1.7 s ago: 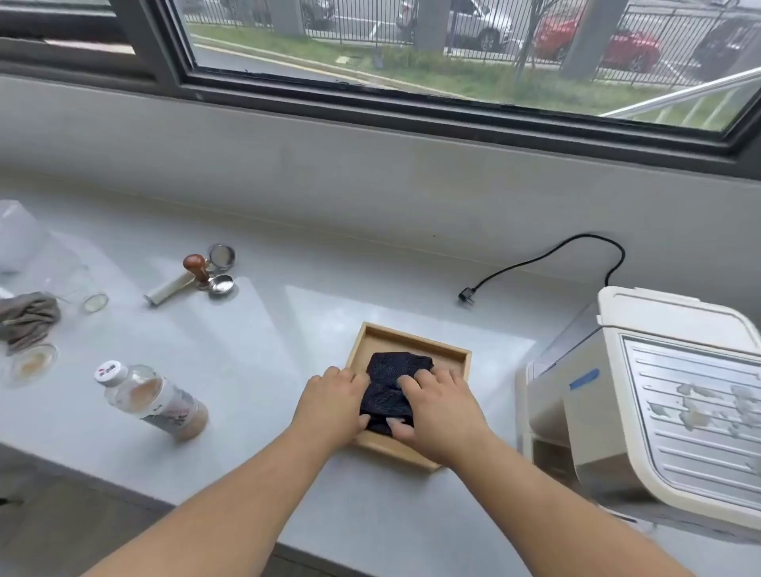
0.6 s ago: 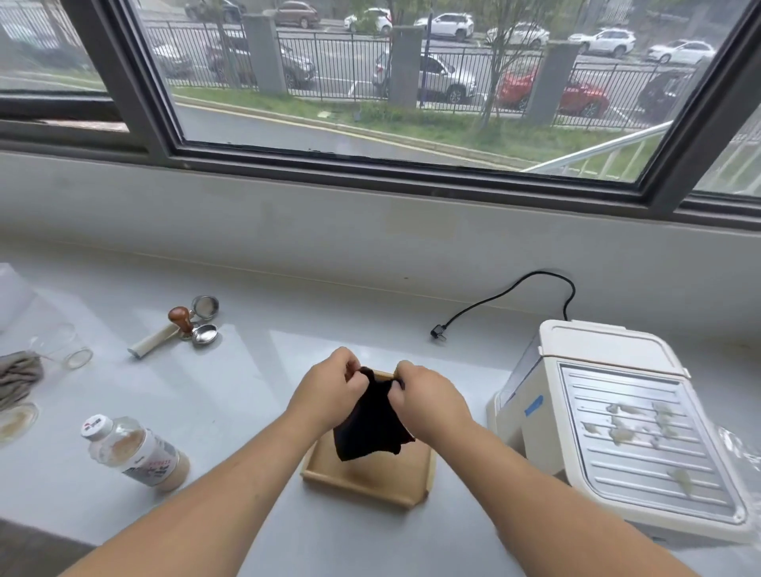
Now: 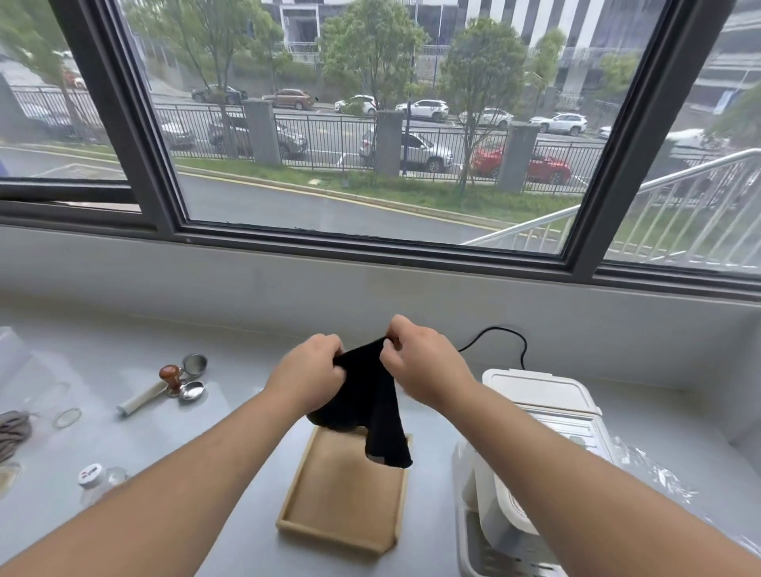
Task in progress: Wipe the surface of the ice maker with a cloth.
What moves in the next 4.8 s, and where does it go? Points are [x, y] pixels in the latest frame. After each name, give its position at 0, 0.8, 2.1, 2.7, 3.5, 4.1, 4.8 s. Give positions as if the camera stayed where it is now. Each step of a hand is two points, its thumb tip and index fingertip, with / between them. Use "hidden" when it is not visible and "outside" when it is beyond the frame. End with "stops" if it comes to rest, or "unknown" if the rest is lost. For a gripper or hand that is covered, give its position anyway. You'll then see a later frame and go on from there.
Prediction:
dark navy cloth: [366, 399] [469, 317] [558, 401] [519, 399] [552, 479] [555, 415] [531, 429]
left hand: [329, 366]/[336, 366] [429, 259]/[436, 267] [519, 387]/[525, 370] [496, 398]/[495, 409] [504, 393]/[505, 379] [499, 394]/[508, 380] [501, 400]/[511, 392]
right hand: [390, 340]/[396, 347] [531, 274]/[529, 279] [566, 371]/[563, 364] [543, 398]/[525, 385] [574, 497]/[548, 481] [584, 416]/[561, 405] [538, 439]/[527, 424]

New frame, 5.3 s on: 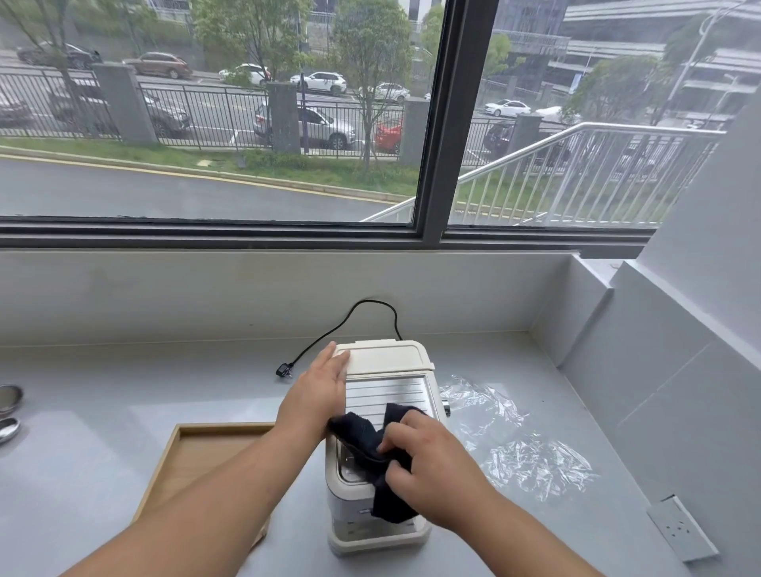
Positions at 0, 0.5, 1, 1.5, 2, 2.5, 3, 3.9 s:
dark navy cloth: [375, 454] [405, 372] [321, 342] [346, 359] [328, 363] [320, 403] [322, 435] [329, 536]
left hand: [342, 364]/[347, 350] [341, 365]/[347, 349] [339, 369]/[332, 334] [332, 357]/[328, 347] [309, 369]/[317, 364] [314, 410]/[314, 408] [312, 442]/[315, 437] [312, 541]/[313, 535]
right hand: [395, 461]/[380, 452] [429, 375]/[414, 363] [342, 351]/[337, 354] [382, 377]/[377, 369] stops

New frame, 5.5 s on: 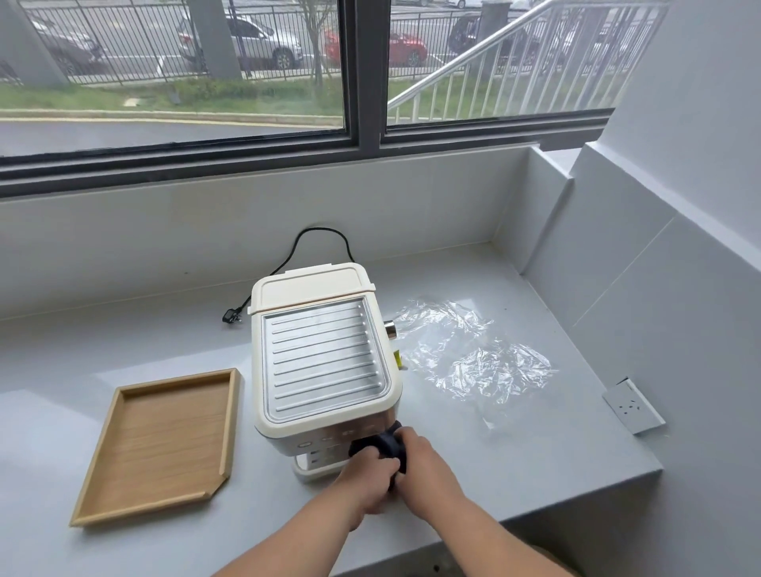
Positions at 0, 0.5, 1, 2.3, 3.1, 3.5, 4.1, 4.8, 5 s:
dark navy cloth: [383, 447] [391, 421] [395, 419] [387, 330] [385, 296] [331, 290] [319, 334] [308, 349] [316, 340]
left hand: [394, 465]/[395, 467] [454, 449]/[446, 426] [421, 340]/[403, 305] [354, 320]/[322, 283] [354, 319]/[322, 282] [348, 317]/[317, 291] [282, 299]/[294, 291] [296, 280]/[301, 278] [337, 294]/[321, 264]

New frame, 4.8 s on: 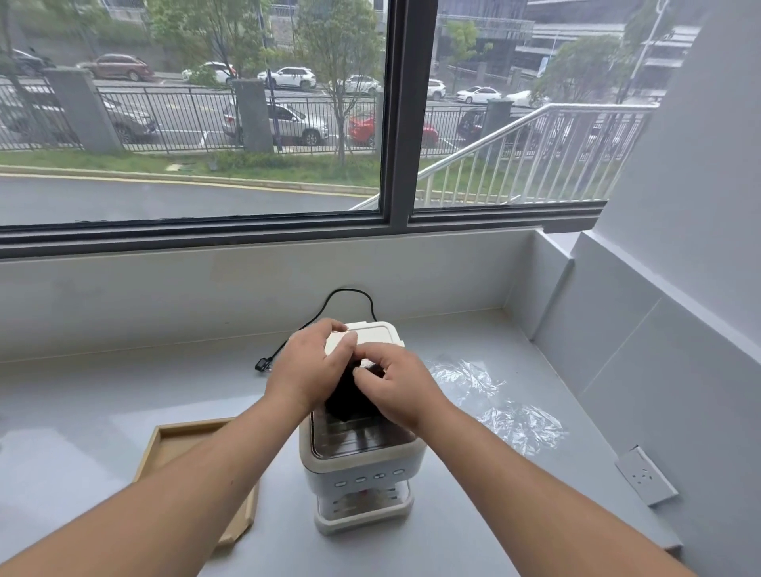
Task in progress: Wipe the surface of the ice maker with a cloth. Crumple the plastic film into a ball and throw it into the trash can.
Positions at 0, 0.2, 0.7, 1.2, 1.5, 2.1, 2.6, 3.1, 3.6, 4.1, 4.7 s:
clear plastic film: [497, 408] [497, 408] [497, 408] [497, 408] [497, 408] [497, 408] [502, 405] [571, 411] [606, 439] [649, 523] outside
left hand: [348, 334]/[347, 333] [380, 348]/[364, 322] [458, 374]/[439, 323] [512, 403]/[496, 356] [516, 421]/[499, 374] [503, 436]/[490, 392] [501, 441]/[494, 397] [559, 425]/[545, 407] [581, 441]/[610, 413] [657, 560]/[649, 486] outside/[674, 575]
right hand: [363, 373]/[340, 364] [389, 359]/[387, 334] [462, 378]/[478, 335] [512, 413]/[529, 365] [517, 430]/[533, 379] [502, 458]/[512, 401] [535, 443]/[511, 435] [568, 417]/[564, 404] [604, 435]/[574, 420] [642, 507]/[619, 484] outside/[705, 574]

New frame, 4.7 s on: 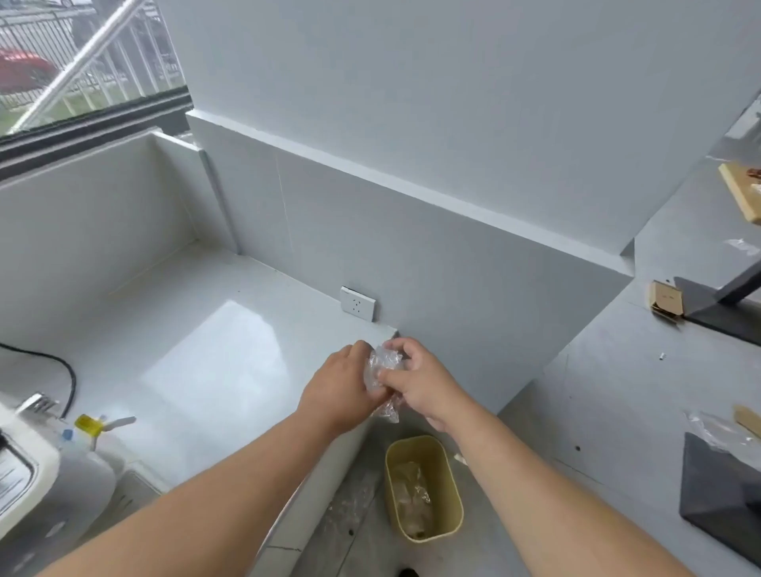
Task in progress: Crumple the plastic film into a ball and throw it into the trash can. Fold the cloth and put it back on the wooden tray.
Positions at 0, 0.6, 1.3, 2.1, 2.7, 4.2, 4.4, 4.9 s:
clear plastic film: [384, 375] [417, 422] [409, 477] [413, 493] [413, 493] hidden hidden hidden
left hand: [388, 381]/[370, 364] [372, 408]/[360, 366] [369, 402]/[356, 368] [368, 402]/[357, 367] [372, 404]/[358, 365] [293, 340]/[262, 288] [245, 339]/[210, 279] [48, 377]/outside
right hand: [375, 371]/[380, 348] [426, 424]/[415, 406] [404, 471]/[404, 459] [406, 465]/[417, 443] [401, 432]/[415, 408] [331, 324]/[347, 264] [285, 320]/[301, 249] [99, 347]/[118, 254]

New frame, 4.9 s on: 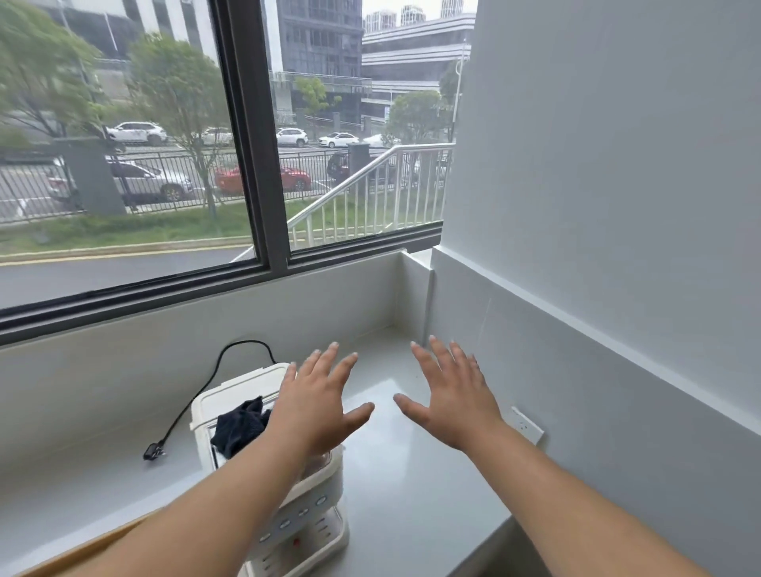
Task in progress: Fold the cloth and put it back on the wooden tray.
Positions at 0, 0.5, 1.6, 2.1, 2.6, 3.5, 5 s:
dark navy cloth: [244, 428] [244, 428] [219, 431] [118, 442] outside outside [36, 469]
left hand: [372, 401]/[353, 349] [300, 395]/[275, 350] [194, 392]/[172, 425] [88, 448]/[73, 450] outside outside outside
right hand: [400, 394]/[417, 340] [330, 385]/[338, 329] [252, 393]/[259, 401] [158, 346]/[157, 363] [1, 400]/[31, 420] outside [91, 384]/[72, 364]

